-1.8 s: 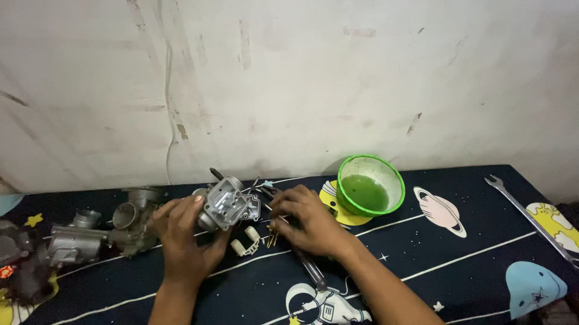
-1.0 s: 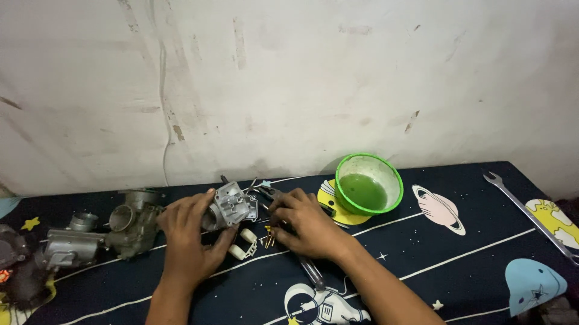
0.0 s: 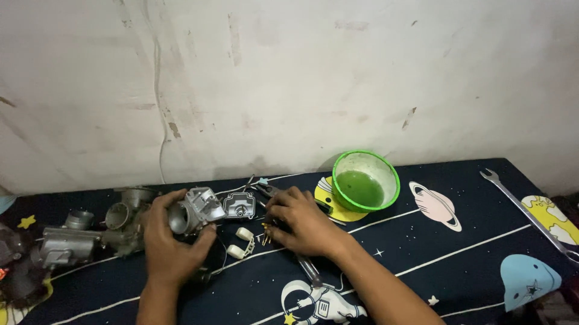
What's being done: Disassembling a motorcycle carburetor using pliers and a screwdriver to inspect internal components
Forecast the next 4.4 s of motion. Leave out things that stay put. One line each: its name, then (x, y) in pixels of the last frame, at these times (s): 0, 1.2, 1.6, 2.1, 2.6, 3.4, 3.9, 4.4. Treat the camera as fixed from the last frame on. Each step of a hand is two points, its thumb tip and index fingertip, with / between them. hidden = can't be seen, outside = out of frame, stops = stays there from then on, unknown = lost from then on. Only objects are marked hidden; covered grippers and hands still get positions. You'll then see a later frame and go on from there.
silver carburetor body: (195, 210) (200, 224) (203, 228) (205, 234) (202, 234) (196, 234) stops
cylindrical metal throttle slide: (200, 275) (200, 275) (200, 275) (200, 275) (200, 275) hidden hidden (211, 267)
left hand: (208, 227)/(184, 193) (216, 241)/(202, 209) (210, 246)/(207, 210) (217, 256)/(217, 213) (204, 256)/(194, 215) (187, 300)/(209, 260) (187, 301)/(203, 279) (208, 292)/(213, 267)

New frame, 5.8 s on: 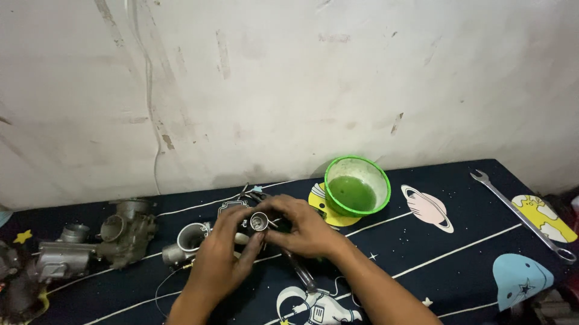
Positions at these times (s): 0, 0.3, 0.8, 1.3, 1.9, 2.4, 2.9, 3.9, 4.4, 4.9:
cylindrical metal throttle slide: (259, 221) (261, 221) (258, 222) (254, 233) (248, 240) (247, 240) (248, 239) (249, 241) (244, 236) (239, 234)
left hand: (260, 236)/(253, 210) (255, 241)/(256, 211) (255, 233)/(251, 210) (247, 251)/(244, 219) (250, 251)/(242, 228) (252, 253)/(241, 228) (252, 249)/(243, 229) (250, 246)/(243, 227) (244, 243)/(237, 225) (242, 244)/(235, 222)
right hand: (263, 233)/(254, 211) (263, 229)/(258, 208) (257, 237)/(254, 213) (254, 248)/(248, 221) (253, 256)/(245, 227) (251, 255)/(245, 227) (252, 254)/(247, 228) (271, 233)/(269, 225) (271, 239)/(277, 225) (269, 229)/(274, 230)

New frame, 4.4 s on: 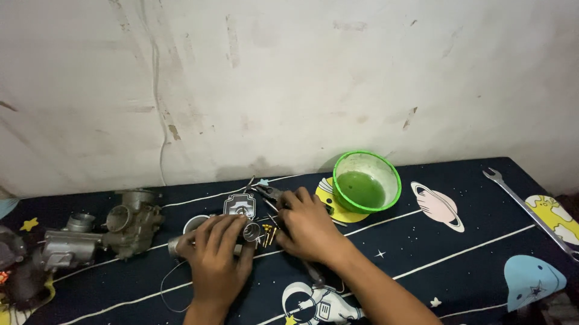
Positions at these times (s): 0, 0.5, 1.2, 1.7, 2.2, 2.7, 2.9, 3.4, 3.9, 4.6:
screwdriver with translucent red handle: (312, 272) (317, 265) (272, 253) (271, 254) (271, 256) (296, 200) (302, 192) (287, 227) (288, 226) (290, 215)
right hand: (278, 235)/(284, 221) (276, 224)/(281, 226) (281, 226)/(264, 222) (272, 231)/(270, 225) (274, 234)/(271, 228) (276, 213)/(272, 211) (276, 211)/(274, 209) (260, 235)/(258, 228) (261, 232)/(259, 225) (260, 225)/(260, 217)

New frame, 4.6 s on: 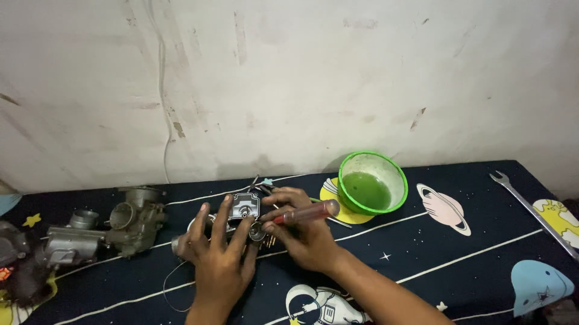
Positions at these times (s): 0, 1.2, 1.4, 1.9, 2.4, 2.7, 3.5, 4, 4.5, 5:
screwdriver with translucent red handle: (296, 216) (302, 204) (311, 186) (279, 194) (268, 220) (269, 218) (266, 209) stops
right hand: (265, 226)/(265, 218) (272, 220)/(269, 216) (286, 206)/(280, 201) (274, 225)/(290, 228) (278, 245)/(285, 234) (276, 246)/(286, 232) (267, 248)/(259, 235) (267, 246)/(260, 238) (267, 242)/(259, 238) (266, 241)/(261, 236)

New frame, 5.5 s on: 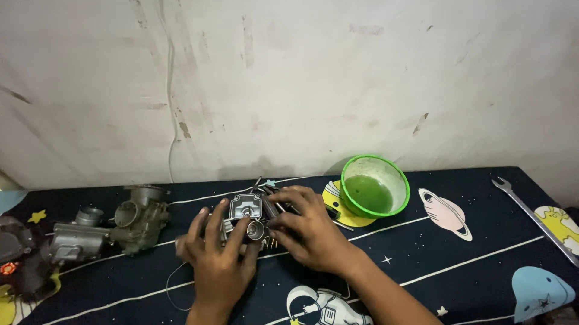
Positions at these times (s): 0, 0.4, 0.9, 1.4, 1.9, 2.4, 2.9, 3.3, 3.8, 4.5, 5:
cylindrical metal throttle slide: (255, 230) (254, 232) (255, 231) (257, 233) (258, 231) (260, 232) (261, 234) (268, 242) stops
left hand: (255, 239)/(249, 220) (259, 235)/(246, 221) (258, 237)/(248, 219) (259, 240)/(249, 222) (259, 239)/(249, 220) (258, 238)/(252, 222) (261, 237)/(256, 221) (271, 243)/(265, 227) (276, 250)/(264, 229) (273, 246)/(260, 228) (269, 248)/(261, 226)
right hand: (270, 232)/(272, 225) (270, 267)/(271, 261) (273, 276)/(271, 264) (275, 278)/(275, 260) (270, 268)/(270, 256) (272, 261)/(271, 246) (270, 249)/(271, 231) (276, 239)/(266, 227) (272, 243)/(262, 234) (275, 242)/(265, 234) (269, 244)/(263, 234)

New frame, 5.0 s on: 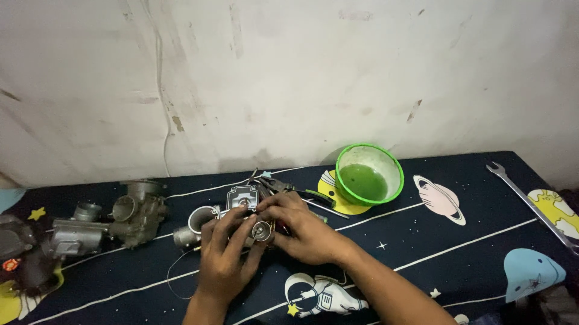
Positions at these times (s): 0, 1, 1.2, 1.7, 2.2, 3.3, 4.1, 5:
cylindrical metal throttle slide: (261, 231) (261, 228) (269, 236) (272, 239) (269, 236) (254, 221) (243, 220) (239, 252)
left hand: (264, 238)/(255, 217) (255, 228)/(253, 212) (266, 238)/(265, 222) (266, 237)/(268, 224) (266, 235)/(264, 220) (256, 229)/(245, 212) (257, 223)/(236, 215) (248, 267)/(237, 249)
right hand: (263, 234)/(257, 224) (271, 212)/(265, 205) (275, 212)/(257, 204) (274, 220)/(254, 208) (275, 223)/(260, 220) (261, 230)/(261, 218) (279, 197)/(277, 190) (267, 239)/(268, 234)

